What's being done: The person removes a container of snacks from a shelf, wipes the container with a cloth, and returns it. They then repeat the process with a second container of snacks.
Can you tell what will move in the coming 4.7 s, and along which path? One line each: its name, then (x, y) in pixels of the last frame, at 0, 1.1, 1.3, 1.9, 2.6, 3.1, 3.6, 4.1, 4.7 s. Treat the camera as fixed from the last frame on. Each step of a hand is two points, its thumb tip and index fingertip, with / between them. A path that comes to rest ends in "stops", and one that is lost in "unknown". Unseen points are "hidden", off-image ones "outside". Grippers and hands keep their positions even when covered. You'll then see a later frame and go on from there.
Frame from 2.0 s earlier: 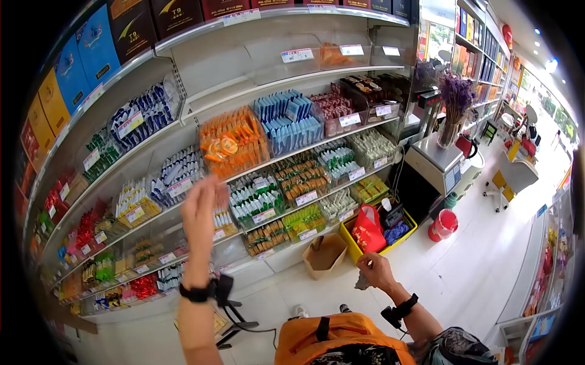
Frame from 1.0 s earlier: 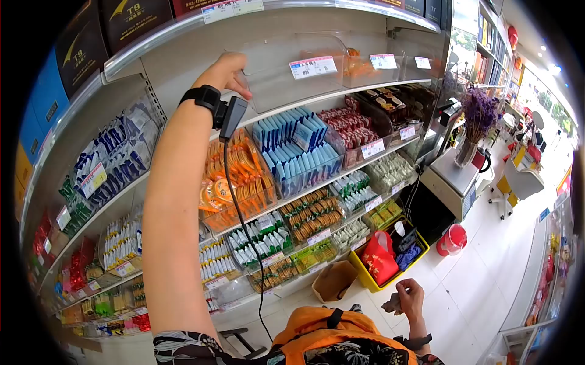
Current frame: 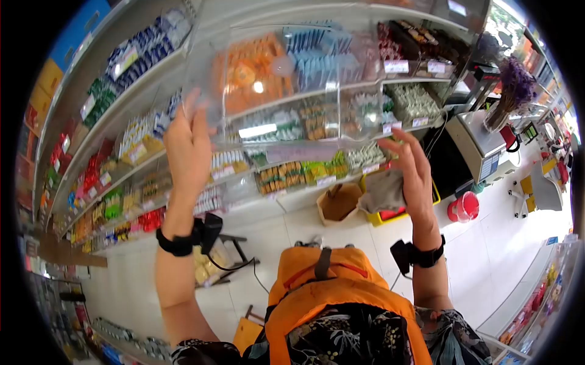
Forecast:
empty clear plastic bin: (285, 89) (158, 327) (151, 321) (146, 294) (173, 269) (172, 268) (177, 279) (179, 279) (172, 278)
clear bin of cracker packets: (210, 265) (210, 265) (210, 265) (210, 265) (200, 254) (193, 259) (195, 268) (197, 273) (180, 277)
grey cloth: (382, 192) hidden hidden (219, 264) (219, 267) (223, 267) (231, 269) (235, 268) (234, 276)
left hand: (204, 111)/(198, 91) (171, 360)/(171, 356) (160, 354)/(161, 352) (138, 314)/(137, 311) (164, 286)/(164, 283) (162, 283)/(159, 275) (164, 286)/(161, 277) (165, 284)/(161, 274) (155, 289)/(151, 283)
right hand: (398, 149)/(394, 133) (173, 315)/(167, 304) (162, 312)/(159, 301) (208, 255)/(212, 242) (215, 256)/(219, 254) (217, 256)/(219, 249) (219, 259)/(220, 252) (223, 258)/(224, 252) (222, 266)/(225, 256)

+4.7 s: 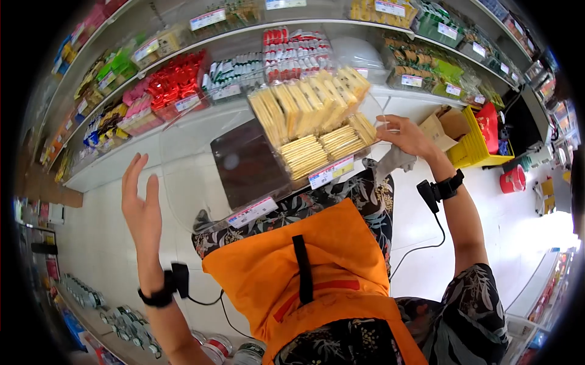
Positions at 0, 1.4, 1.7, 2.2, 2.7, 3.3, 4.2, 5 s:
grey cloth: (395, 162) (394, 112) (358, 173) (315, 218) (308, 225) (321, 226) (324, 218) (317, 224)
cracker packet: hidden (370, 74) (317, 134) (230, 158) (227, 175) (257, 197) (246, 168) (243, 173)
cracker packet: hidden (375, 71) (324, 142) (266, 169) (315, 158) (311, 151) (304, 158) (296, 179)
left hand: (152, 178)/(146, 158) (233, 187)/(236, 169) (300, 192)/(277, 135) (229, 179)/(248, 161) (206, 188)/(229, 159) (247, 204)/(231, 161) (211, 171)/(215, 155) (210, 173)/(213, 157)
right hand: (380, 132)/(379, 118) (385, 68)/(395, 73) (345, 114)/(338, 120) (276, 190)/(279, 144) (303, 189)/(305, 149) (310, 170)/(351, 106) (314, 146)/(307, 137) (295, 170)/(305, 127)

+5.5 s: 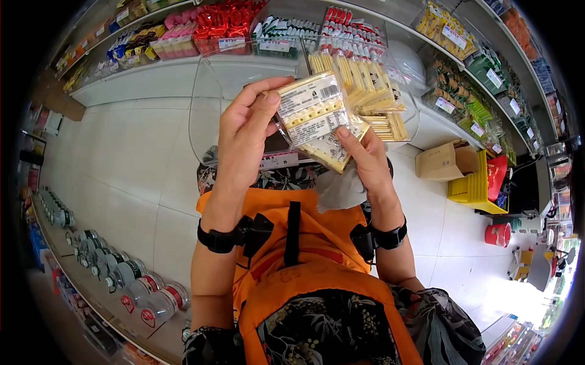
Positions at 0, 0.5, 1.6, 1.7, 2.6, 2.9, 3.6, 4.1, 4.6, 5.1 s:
grey cloth: (341, 190) (338, 193) (339, 199) (338, 200) (336, 200) (335, 200) (334, 199) (332, 199) (336, 194) (344, 188)
cracker packet: (311, 109) (312, 111) (311, 115) (311, 115) (307, 115) (308, 116) (307, 116) (306, 116) (293, 89) (322, 121)
cracker packet: (333, 146) (330, 149) (326, 154) (324, 156) (321, 155) (321, 155) (321, 155) (319, 155) (323, 134) (343, 105)
left hand: (275, 90)/(288, 82) (278, 89)/(292, 82) (274, 91)/(291, 85) (275, 90)/(291, 84) (273, 91)/(289, 84) (275, 94)/(288, 84) (274, 94)/(289, 85) (272, 94)/(287, 84) (285, 109)/(286, 86) (322, 169)/(334, 148)
right hand: (340, 129)/(338, 115) (338, 131)/(330, 121) (335, 137)/(326, 128) (334, 138)/(326, 128) (330, 139)/(326, 127) (330, 139)/(326, 128) (329, 140)/(326, 130) (328, 138)/(323, 129) (338, 132)/(331, 130) (346, 126)/(335, 120)

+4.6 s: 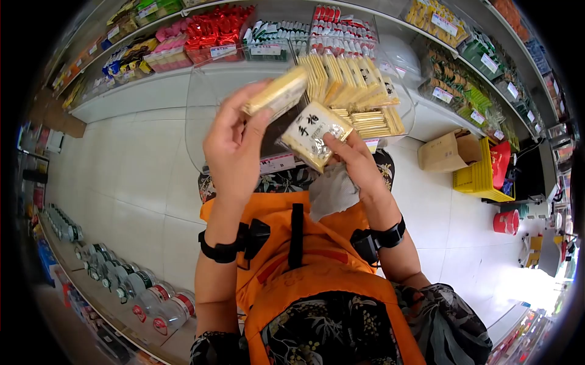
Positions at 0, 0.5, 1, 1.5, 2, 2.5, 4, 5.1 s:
grey cloth: (333, 193) (340, 187) (334, 189) (343, 190) (352, 157) (379, 140) (386, 132) (403, 173)
cracker packet: (277, 93) (310, 122) (248, 122) (250, 122) (254, 117) (259, 122) (263, 139) (342, 188)
cracker packet: (315, 134) (332, 103) (317, 126) (308, 129) (283, 120) (289, 128) (280, 135) (343, 170)
cracker packet: hidden hidden hidden hidden (407, 87) (380, 94) (315, 133) (357, 148)
cracker packet: hidden hidden hidden hidden hidden hidden (385, 87) (353, 123)
left hand: (271, 114)/(270, 90) (314, 170)/(323, 148) (233, 125)/(237, 111) (239, 116)/(243, 105) (243, 118)/(261, 111) (248, 128)/(264, 117) (259, 150)/(262, 126) (326, 203)/(323, 137)
right hand: (329, 131)/(323, 129) (336, 124)/(326, 119) (336, 124)/(320, 126) (323, 123)/(308, 117) (363, 93)/(366, 86) (385, 92)/(389, 96) (376, 93)/(388, 97) (376, 116)/(371, 104)

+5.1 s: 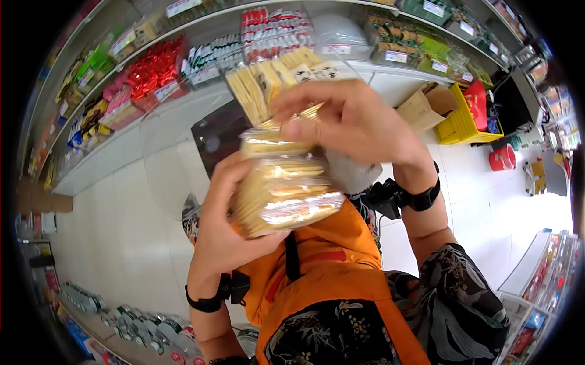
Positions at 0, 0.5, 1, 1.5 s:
grey cloth: (352, 172) (341, 123) (347, 126) (355, 125)
cracker packet: (292, 208) (189, 200) (265, 214) (287, 217)
cracker packet: (288, 189) (208, 188) (268, 187) (277, 199)
cracker packet: (285, 169) (229, 169) (269, 168) (274, 180)
cracker packet: (279, 139) (243, 153) (265, 149) (275, 162)
cracker packet: (324, 73) (322, 75) (318, 76) (310, 81)
left hand: (281, 227)/(256, 163) (173, 215)/(195, 179) (266, 231)/(240, 168) (282, 232)/(252, 164)
right hand: (299, 123)/(294, 108) (307, 92)/(324, 90) (314, 90)/(330, 87) (330, 83)/(333, 70)

